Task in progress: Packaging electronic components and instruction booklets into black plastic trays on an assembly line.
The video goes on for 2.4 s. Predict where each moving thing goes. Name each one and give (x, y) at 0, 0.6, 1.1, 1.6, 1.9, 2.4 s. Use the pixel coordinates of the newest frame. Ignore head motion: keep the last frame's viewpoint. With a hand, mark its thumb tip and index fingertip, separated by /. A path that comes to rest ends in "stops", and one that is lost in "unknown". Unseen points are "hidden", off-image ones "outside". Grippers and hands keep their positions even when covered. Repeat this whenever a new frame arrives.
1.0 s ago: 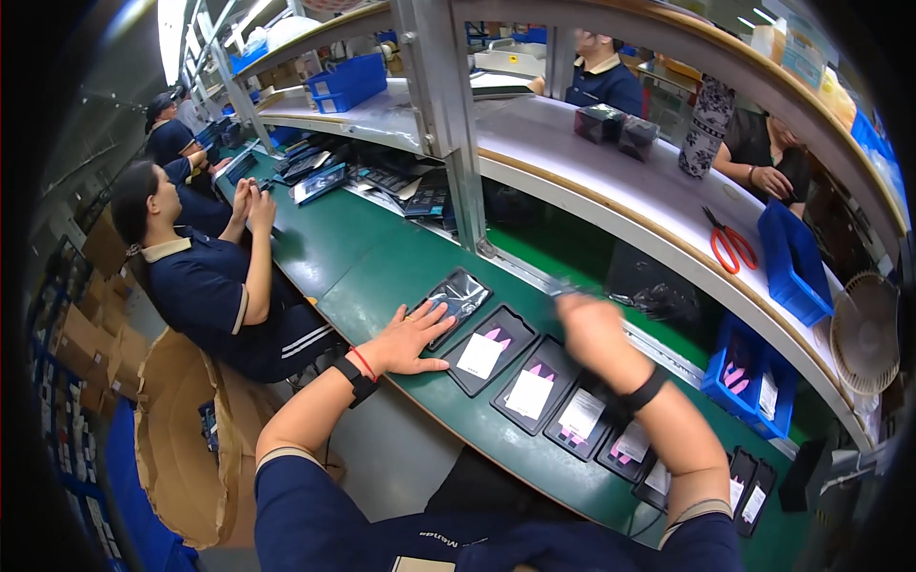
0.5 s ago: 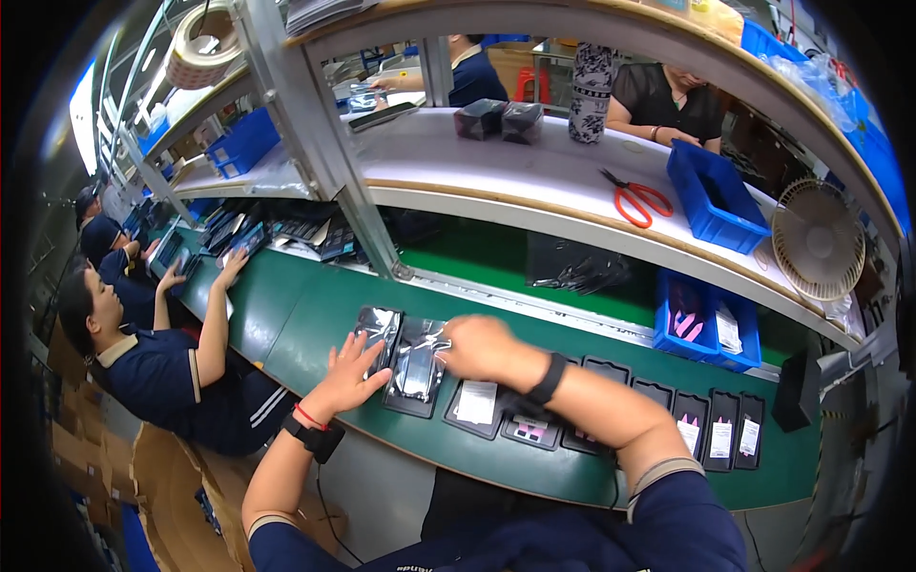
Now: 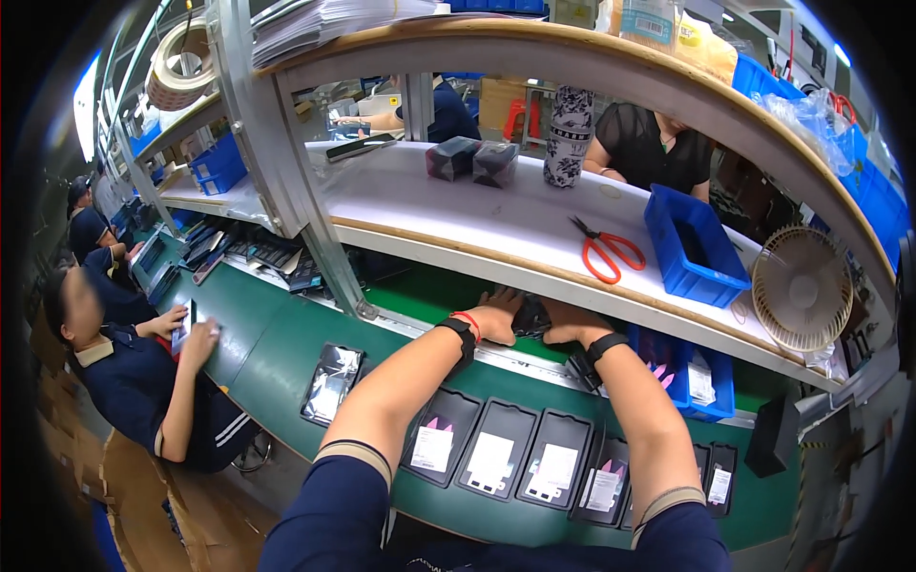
black plastic tray: (439, 438) (439, 438) (433, 442) (392, 421) (330, 383) (320, 390)
black plastic tray: (495, 449) (495, 449) (495, 449) (446, 439) (376, 400) (368, 401)
black plastic tray: (555, 459) (555, 459) (555, 459) (555, 447) (558, 452) (494, 429)
black plastic tray: (605, 479) (605, 479) (605, 479) (605, 479) (605, 479) (504, 497)
black plastic tray: (650, 493) (650, 493) (650, 493) (650, 493) (650, 493) (570, 502)
black plastic tray: (698, 466) (698, 466) (698, 466) (698, 466) (698, 466) (638, 479)
black plastic tray: (720, 479) (720, 479) (720, 479) (720, 479) (723, 474) (681, 465)
component in shiny anti-static bag: (531, 317) (465, 377) (436, 426) (398, 406) (333, 372) (322, 382)
component in shiny anti-static bag: hidden (531, 314) (520, 384) (449, 429) (377, 390) (369, 393)
left hand: (509, 340)/(520, 296) (439, 394)/(463, 381) (445, 492)/(442, 436) (427, 451)/(427, 416) (361, 414)/(360, 381) (454, 477)/(471, 425)
right hand: (550, 334)/(545, 302) (542, 334)/(528, 308) (525, 409)/(518, 393) (516, 467)/(529, 441) (724, 468)/(746, 460) (675, 473)/(700, 467)

